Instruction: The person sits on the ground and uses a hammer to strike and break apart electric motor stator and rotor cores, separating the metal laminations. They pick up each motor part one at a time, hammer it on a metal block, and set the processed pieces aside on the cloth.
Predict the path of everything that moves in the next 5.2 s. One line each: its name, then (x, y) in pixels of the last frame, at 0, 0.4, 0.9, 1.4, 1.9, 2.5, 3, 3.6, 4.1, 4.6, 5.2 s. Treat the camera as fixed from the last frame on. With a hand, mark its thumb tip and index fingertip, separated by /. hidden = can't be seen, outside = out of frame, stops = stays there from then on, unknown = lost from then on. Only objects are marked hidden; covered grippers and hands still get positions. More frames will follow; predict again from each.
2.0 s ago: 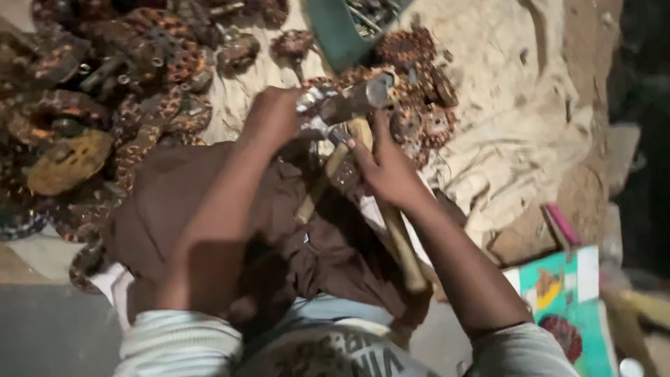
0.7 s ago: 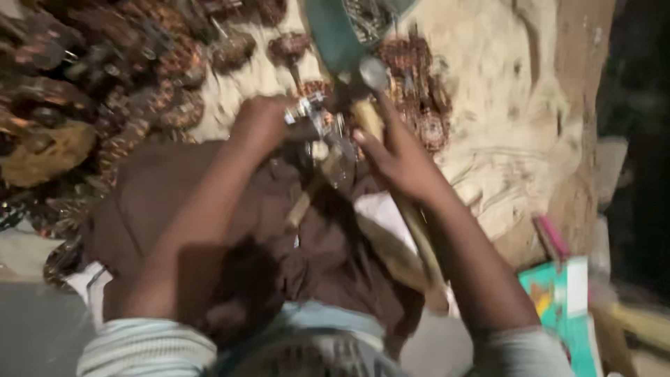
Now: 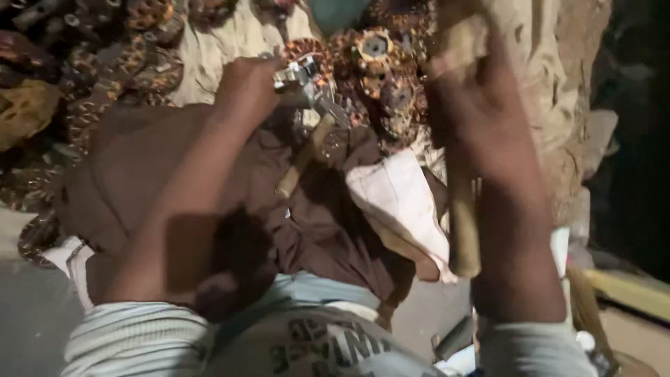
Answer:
large wooden-handled hammer: (461, 105) (357, 127) (531, 80) (575, 80) (466, 105) (422, 127) (365, 150) (379, 148) (375, 125) (596, 95) (400, 161)
silver-faced motor stator: (296, 75) (295, 71) (300, 73) (296, 74) (299, 73) (294, 73) (291, 85) (298, 72) (301, 71) (300, 78) (246, 119)
left hand: (274, 81)/(291, 62) (278, 79)/(284, 64) (275, 82)/(288, 59) (275, 83)/(286, 55) (274, 79)/(284, 60) (272, 78)/(281, 56) (272, 80)/(288, 65) (282, 76)/(302, 55) (277, 70)/(295, 47) (275, 80)/(289, 51) (257, 120)/(242, 101)
right hand: (442, 95)/(477, 44) (341, 106)/(368, 54) (463, 70)/(523, 21) (558, 62)/(573, 32) (474, 80)/(473, 58) (421, 110)/(425, 90) (350, 125)/(354, 83) (362, 120)/(357, 87) (353, 114)/(364, 72) (501, 111)/(538, 87) (394, 152)/(409, 128)

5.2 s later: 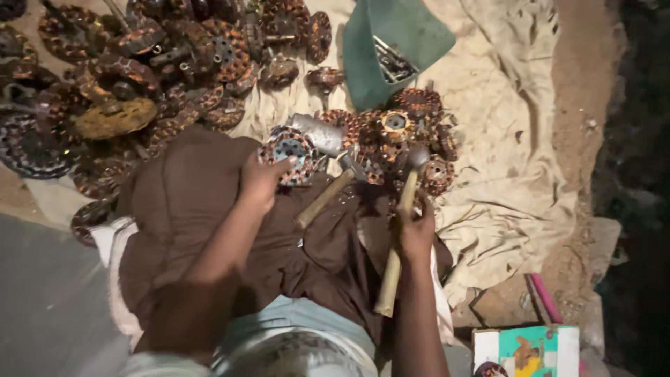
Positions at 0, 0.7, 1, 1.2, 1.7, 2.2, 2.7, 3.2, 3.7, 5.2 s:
large wooden-handled hammer: (404, 215) (358, 213) (351, 216) (350, 218) (354, 221) (350, 224) (347, 223) (338, 225) (295, 213) (285, 204)
yellow motor stator with shaft: (115, 117) (115, 117) (115, 117) (115, 117) (115, 117) (158, 104) (232, 117) (259, 116) (217, 109) (235, 105)
left hand: (295, 158)/(286, 143) (107, 204)/(83, 192) (101, 249)/(87, 233) (123, 231)/(110, 216) (177, 139)/(169, 132) (190, 103)/(198, 104) (255, 122)/(274, 123) (255, 115)/(278, 117) (228, 105)/(247, 115) (247, 115)/(262, 120)
right hand: (399, 206)/(414, 189) (381, 214)/(397, 203) (371, 213)/(388, 197) (368, 210)/(391, 188) (366, 222)/(384, 208) (366, 215)/(384, 202) (362, 211)/(377, 203) (350, 208)/(385, 196) (285, 222)/(300, 196) (373, 231)/(372, 224)

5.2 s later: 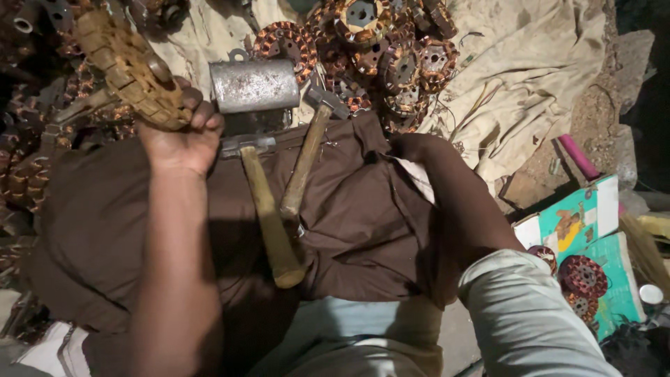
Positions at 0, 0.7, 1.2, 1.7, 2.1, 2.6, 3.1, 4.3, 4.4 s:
yellow motor stator with shaft: (131, 71) (189, 84) (264, 102) (253, 105) (240, 63) (204, 75) (237, 107) (313, 69) (310, 72)
short dark metal pipe sleeve: hidden (346, 104) hidden hidden hidden (262, 100) (322, 92) hidden hidden
left hand: (152, 85)/(179, 83) (205, 80)/(231, 83) (233, 75)/(214, 56) (256, 19)/(234, 57) (183, 2)/(220, 26) (206, 85)/(170, 33) (169, 97)/(221, 70) (176, 72)/(178, 56) (188, 77)/(186, 59)
right hand: (385, 162)/(381, 151) (342, 135)/(357, 79) (261, 110)/(261, 69) (262, 102)/(247, 69) (253, 110)/(251, 65) (260, 129)/(262, 68) (295, 112)/(315, 27) (326, 34)/(310, 60) (328, 35)/(317, 58)

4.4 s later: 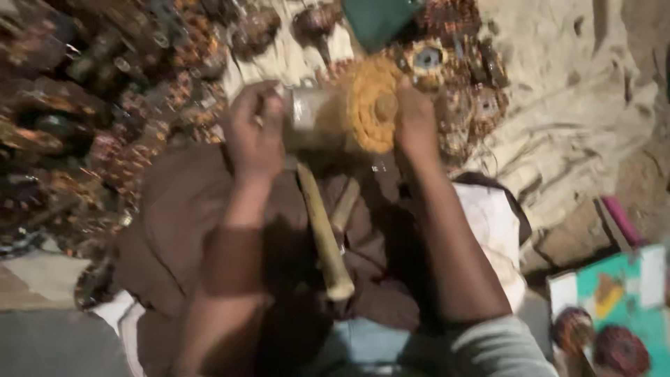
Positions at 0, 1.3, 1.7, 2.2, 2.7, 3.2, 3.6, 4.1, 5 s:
yellow motor stator with shaft: (375, 105) (351, 100) (372, 98) (352, 111) (382, 91) (345, 107) (427, 92) (358, 100) (428, 93)
left hand: (286, 98)/(279, 83) (246, 71)/(271, 57) (297, 94)/(311, 98) (296, 97)/(321, 91) (255, 75)/(258, 61) (333, 106)/(321, 96) (244, 79)/(300, 53) (246, 67)/(269, 51) (321, 107)/(307, 57)
right hand: (407, 76)/(390, 94) (391, 89)/(381, 90) (398, 88)/(388, 82) (393, 89)/(380, 98) (411, 79)/(416, 74) (379, 101)/(376, 106) (468, 92)/(427, 107) (405, 91)/(392, 108) (487, 81)/(448, 84)

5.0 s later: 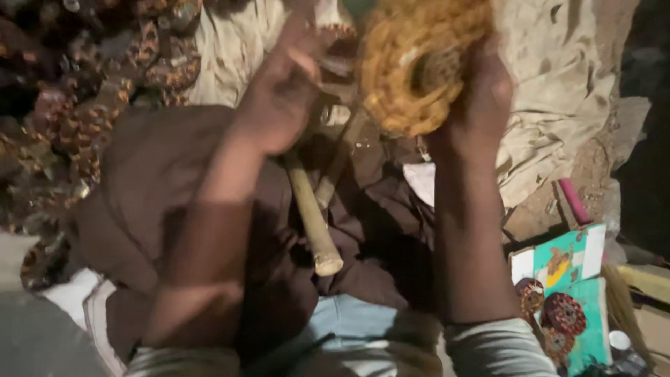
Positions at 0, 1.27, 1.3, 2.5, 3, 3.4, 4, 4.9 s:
large wooden-handled hammer: (309, 207) (309, 207) (309, 207) (309, 207) (309, 207) (309, 207) (309, 207) (311, 193)
yellow motor stator with shaft: (424, 61) (153, 19) (142, 20) (220, 33) (247, 35) (324, 65) (332, 78) (320, 74)
short dark metal pipe sleeve: hidden (388, 113) (388, 113) (388, 113) (357, 104) hidden hidden hidden
left hand: (314, 67)/(298, 10) (22, 19)/(27, 3) (12, 27)/(13, 14) outside (194, 12)/(204, 9) (346, 142)/(329, 101) (323, 37)/(309, 20) (329, 15)/(312, 9)
right hand: (486, 50)/(445, 53) (258, 89)/(284, 42) (254, 84)/(274, 41) (432, 138)/(447, 110) (350, 117)/(357, 87) (314, 123)/(323, 81) (329, 100)/(329, 72) (260, 173)/(282, 165)

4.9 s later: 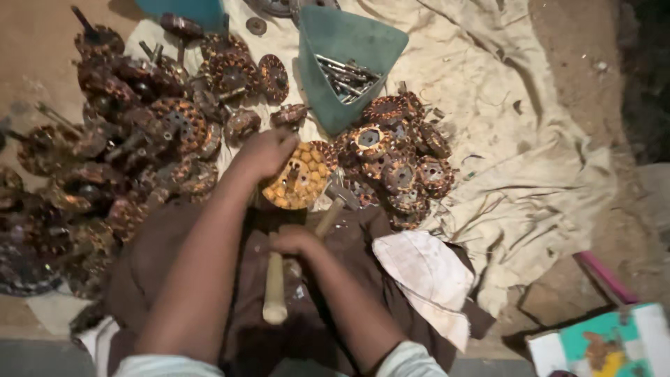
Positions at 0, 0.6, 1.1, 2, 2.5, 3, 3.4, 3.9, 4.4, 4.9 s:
large wooden-handled hammer: (276, 264) (357, 300) (321, 233) (643, 273) (598, 259) (449, 222) (341, 210) (400, 236) (480, 243) (500, 204)
yellow motor stator with shaft: (296, 176) (303, 172) (314, 172) (313, 170) (313, 170) (313, 174) (316, 168) (315, 169) (314, 171) (310, 173)
left hand: (295, 138)/(290, 136) (297, 130)/(289, 145) (303, 133)/(294, 147) (303, 124)/(295, 140) (301, 125)/(292, 139) (296, 118)/(291, 136) (304, 126)/(296, 137) (305, 129)/(292, 139) (299, 127)/(292, 140) (296, 132)/(289, 148)
right hand: (251, 253)/(276, 248) (351, 254)/(348, 256) (327, 196)/(347, 156) outside (577, 239)/(577, 186) (455, 197)/(460, 193) (367, 182)/(377, 162) (365, 184)/(375, 155) (482, 189)/(483, 163) (530, 172)/(528, 129)

